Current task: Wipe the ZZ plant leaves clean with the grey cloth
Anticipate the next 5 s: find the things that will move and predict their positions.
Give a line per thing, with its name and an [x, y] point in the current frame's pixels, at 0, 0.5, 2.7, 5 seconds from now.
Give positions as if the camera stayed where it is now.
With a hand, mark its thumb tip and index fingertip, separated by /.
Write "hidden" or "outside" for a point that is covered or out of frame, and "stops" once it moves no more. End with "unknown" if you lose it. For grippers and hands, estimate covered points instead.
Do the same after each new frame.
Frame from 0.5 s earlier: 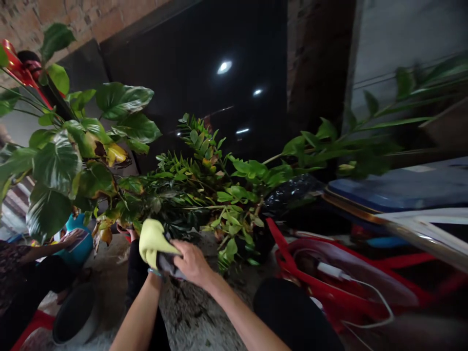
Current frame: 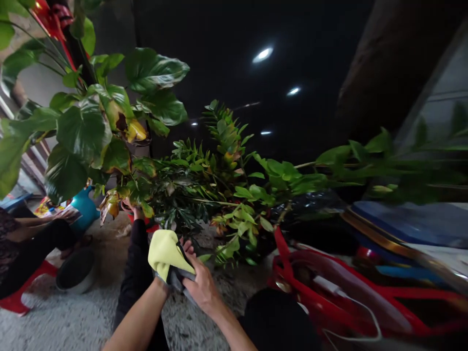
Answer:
yellow and grey cloth: [170, 259] [168, 224] [181, 241] [181, 269]
left hand: [173, 248]/[179, 241] [152, 213]/[157, 211] [157, 213]/[166, 211] [165, 255]/[170, 251]
right hand: [184, 279]/[176, 253] [182, 235]/[176, 220] [198, 241]/[194, 230] [188, 284]/[184, 273]

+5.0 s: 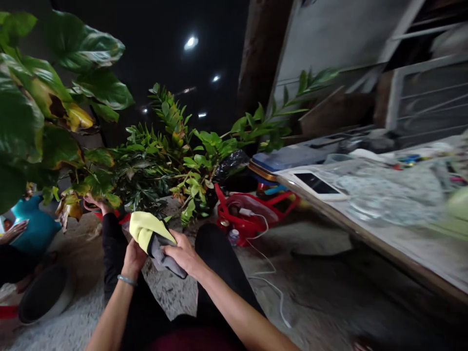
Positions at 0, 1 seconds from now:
yellow and grey cloth: [156, 241] [175, 238]
left hand: [142, 238]/[144, 233] [93, 260]/[94, 255]
right hand: [163, 249]/[159, 243] [179, 240]/[178, 231]

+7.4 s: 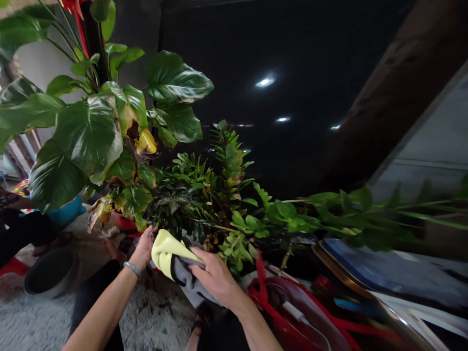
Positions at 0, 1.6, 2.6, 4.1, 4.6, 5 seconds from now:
yellow and grey cloth: [179, 265] hidden [160, 241] hidden [191, 245] [187, 250]

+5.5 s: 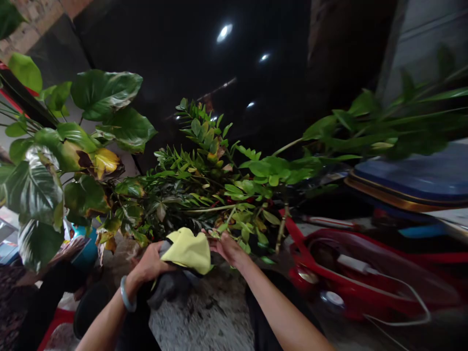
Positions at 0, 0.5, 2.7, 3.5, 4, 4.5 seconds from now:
yellow and grey cloth: [183, 261] [184, 263] [146, 257] [174, 224] stops
left hand: [176, 260]/[174, 247] [173, 263]/[171, 251] [147, 255]/[139, 252] [174, 238]/[170, 228] [171, 233]/[167, 224] [172, 237]/[170, 227]

